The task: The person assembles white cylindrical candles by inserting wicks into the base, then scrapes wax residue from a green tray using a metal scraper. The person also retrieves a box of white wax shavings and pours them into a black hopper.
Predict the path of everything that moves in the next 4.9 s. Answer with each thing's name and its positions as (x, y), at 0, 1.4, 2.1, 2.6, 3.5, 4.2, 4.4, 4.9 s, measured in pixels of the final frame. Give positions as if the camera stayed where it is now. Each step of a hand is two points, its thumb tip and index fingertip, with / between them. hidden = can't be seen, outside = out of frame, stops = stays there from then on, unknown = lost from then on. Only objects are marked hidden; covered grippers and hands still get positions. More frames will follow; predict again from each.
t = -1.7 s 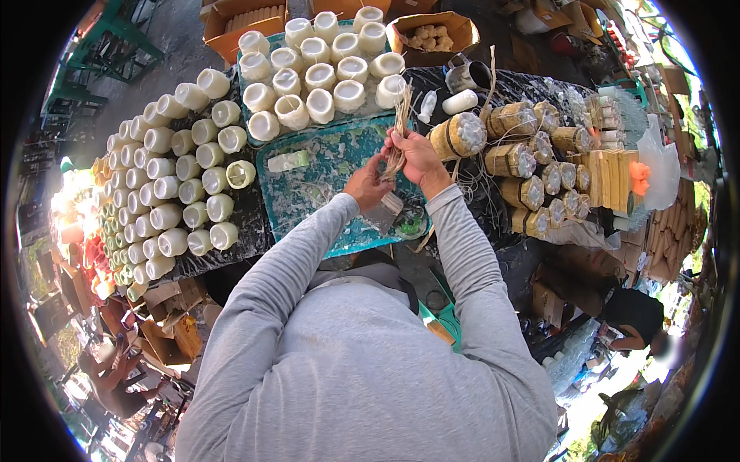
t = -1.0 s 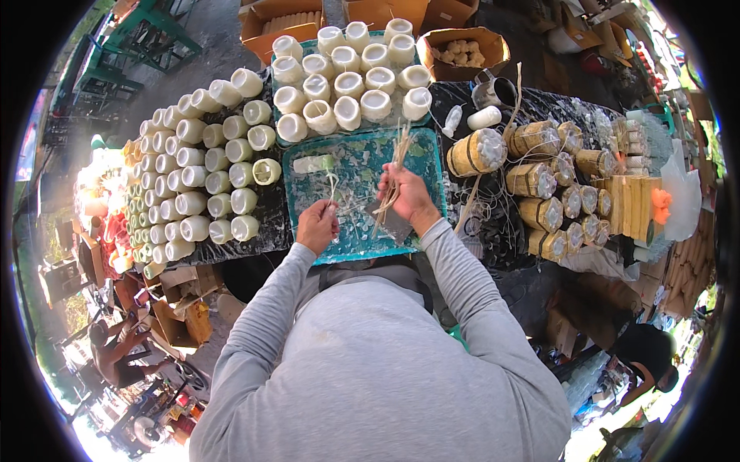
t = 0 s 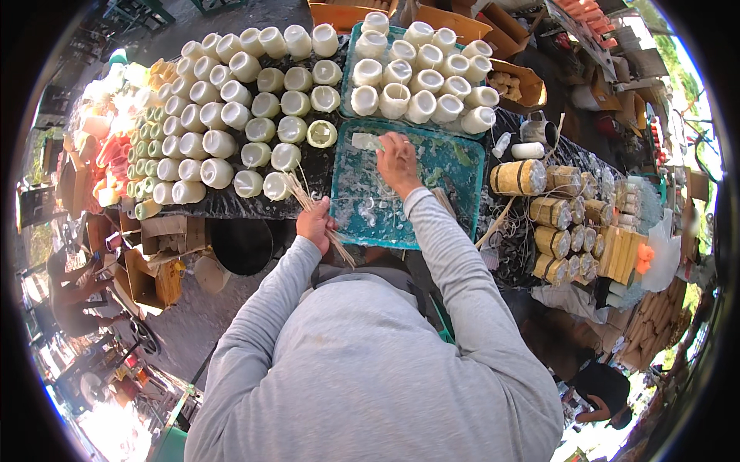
bundle of thin wooden sticks: (318, 216) (217, 262) (236, 227) (243, 217) (232, 201) stops
small white-green candle: (369, 141) (294, 56) (285, 63) stops
small bunch of thin sticks: hidden hidden hidden hidden (385, 187) (385, 187) (385, 187) (345, 189)
left hand: (323, 197)/(325, 206) (231, 254)/(239, 255) (245, 239)/(242, 241) (242, 205)/(243, 206) (240, 215)/(235, 211) (360, 212)/(359, 202) (378, 214)/(376, 212) (357, 194)/(358, 198)
right hand: (378, 150)/(380, 134) (292, 67)/(295, 45) (297, 73)/(299, 53) (300, 229)/(302, 215) (387, 191)/(392, 183) (390, 212)/(402, 204) (394, 209)/(399, 208) (414, 185)/(413, 185)

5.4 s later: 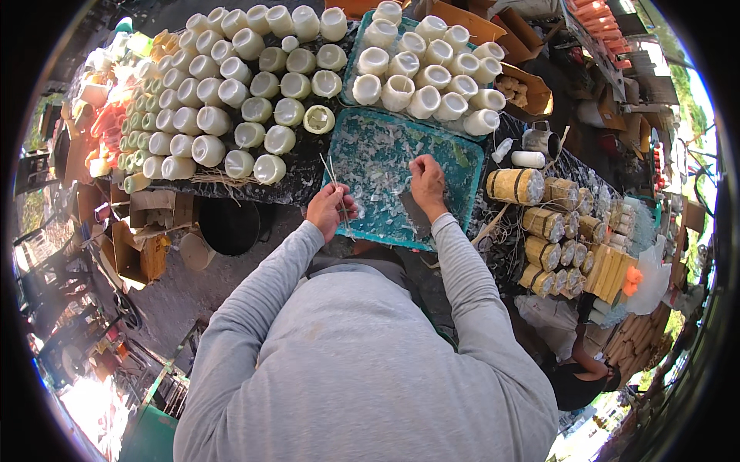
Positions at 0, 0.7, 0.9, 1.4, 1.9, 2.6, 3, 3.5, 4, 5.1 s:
small bunch of thin sticks: (338, 193) (314, 185) (291, 199) (252, 184) hidden hidden hidden hidden hidden hidden
metal scraper: (416, 210) (416, 210) (416, 210) (416, 210) (424, 207) (410, 217) (410, 217) (410, 217) (410, 217) (463, 251)
round green spool: (445, 241) (445, 241) (445, 241) (445, 241) (445, 241) (445, 241) (445, 241) (430, 238) (506, 248) (506, 248)
teal plastic tray: (401, 179) (401, 179) (401, 179) (401, 179) (401, 179) (401, 179) (401, 179) (401, 179) (401, 179) (380, 187)
left hand: (340, 187)/(346, 190) (318, 184)/(324, 181) (288, 195)/(293, 192) (240, 185)/(232, 186) (255, 188)/(253, 191) (320, 216)/(316, 205) (346, 224)/(345, 212) (352, 227)/(347, 215) (348, 229)/(345, 217) (298, 222)/(291, 212)
right hand: (412, 164)/(415, 165) (319, 201)/(322, 198) (316, 214)/(324, 214) (332, 209)/(336, 208) (402, 207)/(426, 189) (435, 209)/(442, 206) (490, 236)/(494, 239) (418, 241)/(452, 235) (459, 230)/(461, 229) (451, 248)/(455, 250)

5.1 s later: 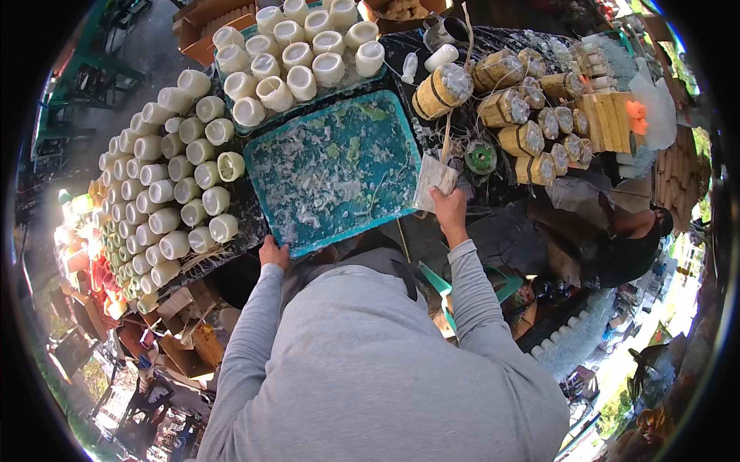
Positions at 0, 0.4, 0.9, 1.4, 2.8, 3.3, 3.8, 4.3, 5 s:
metal scraper: (434, 184) (404, 161) (411, 172) (380, 164) (413, 174) (413, 180) (393, 170) (366, 172) (403, 169)
left hand: (284, 247)/(274, 242) (287, 235)/(276, 231) (290, 236)/(262, 211) (287, 236)/(259, 210) (356, 208)/(360, 190) (323, 207)/(324, 199) (280, 215)/(262, 191) (277, 214)/(259, 189) (286, 221)/(257, 188)
right hand: (425, 187)/(433, 186) (401, 168)/(408, 166) (410, 168)/(421, 169) (378, 164)/(391, 163) (415, 168)/(422, 164) (414, 179)/(417, 173) (387, 173)/(409, 147) (356, 171)/(380, 151) (400, 158)/(413, 161)

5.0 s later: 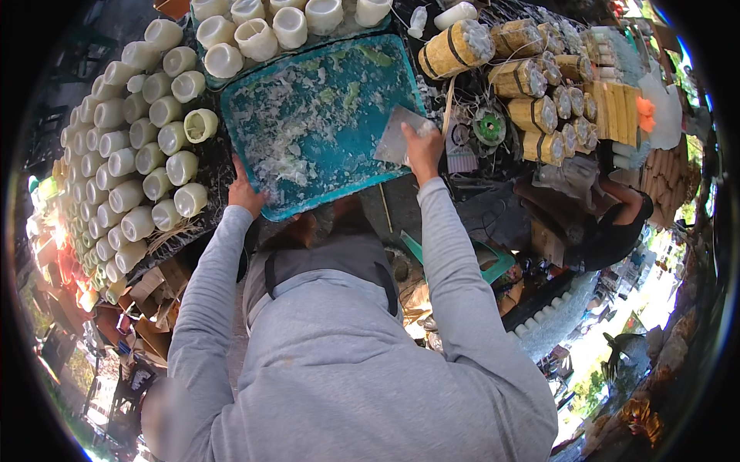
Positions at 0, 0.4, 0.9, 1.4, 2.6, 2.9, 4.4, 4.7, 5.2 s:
metal scraper: (401, 136) (389, 117) (386, 112) (392, 134) (352, 98) (384, 93) (369, 90) (360, 80) (309, 116)
right hand: (397, 124)/(410, 128) (377, 105)/(398, 106) (365, 98)/(386, 96) (370, 122)/(394, 117) (346, 87)/(373, 88) (391, 84)/(402, 96) (362, 74)/(381, 78) (344, 70)/(367, 57) (303, 110)/(324, 95)

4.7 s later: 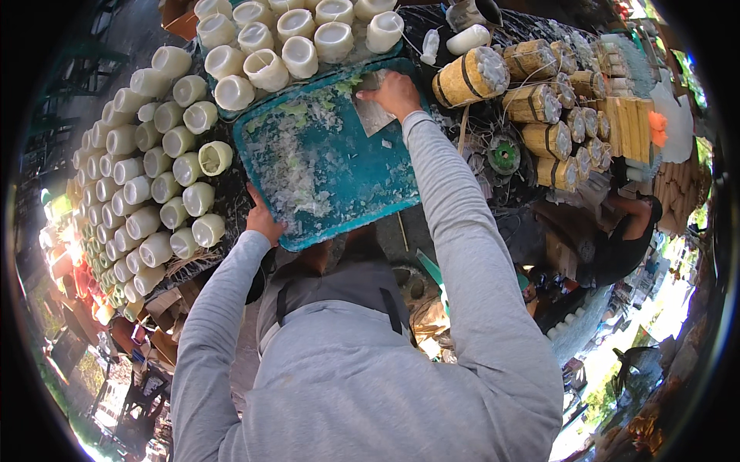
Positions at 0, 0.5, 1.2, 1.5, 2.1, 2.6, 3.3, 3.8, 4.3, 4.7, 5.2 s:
metal scraper: (373, 106) (323, 146) (385, 72) (381, 80) (331, 129) (325, 83) (362, 105) (382, 115) (356, 136) (351, 161) (341, 180)
teal plastic tray: (332, 152) (340, 154) (342, 156) (343, 155) (347, 152) (343, 157) (345, 154) (345, 156) stops
right hand: (357, 97)/(379, 82) (317, 140)/(337, 124) (388, 67)/(390, 69) (383, 79)/(380, 78) (331, 122)/(332, 122) (326, 88)/(324, 85) (345, 97)/(361, 80) (362, 108)/(382, 98) (340, 137)/(361, 115) (338, 158)/(359, 135) (330, 172)/(353, 152)

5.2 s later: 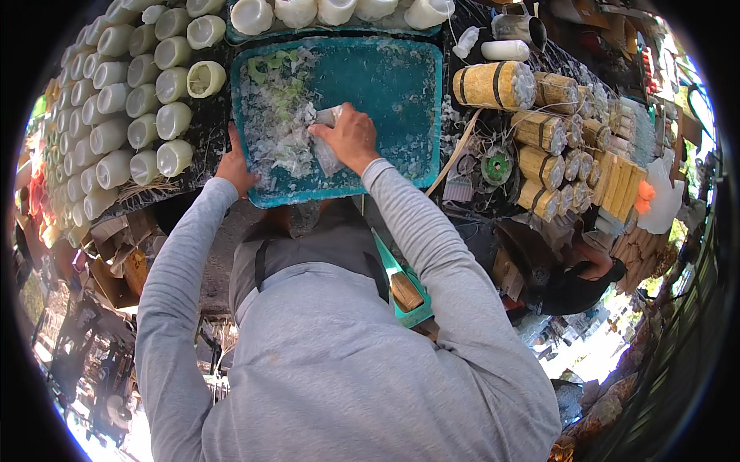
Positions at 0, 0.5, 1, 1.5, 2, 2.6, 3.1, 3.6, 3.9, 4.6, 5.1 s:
metal scraper: (327, 139) (346, 122) (287, 112) (297, 97) (292, 80) (316, 116) (371, 117) (348, 148) (358, 139) (338, 118) (320, 65)
teal plastic tray: (336, 120) (336, 119) (336, 120) (334, 118) (339, 115) (338, 114) (337, 111) (338, 112) (336, 113) (333, 110) (331, 104)
left hand: (253, 173)/(228, 121) (253, 176)/(229, 122) (252, 174)/(229, 119) (255, 176)/(229, 122) (257, 176)/(234, 122) (253, 172)/(230, 130) (259, 190)/(258, 187) (313, 192)/(341, 180) (313, 194)/(340, 180) (284, 196)/(292, 190) (264, 195)/(241, 177)
right hand: (319, 127)/(349, 115) (326, 107)/(353, 102) (276, 111)/(304, 98) (282, 78)/(314, 72) (273, 71)/(306, 57) (302, 115)/(330, 93) (350, 127)/(369, 98) (345, 170)/(352, 136) (341, 158)/(355, 125) (324, 119)/(344, 93) (304, 47)/(338, 39)

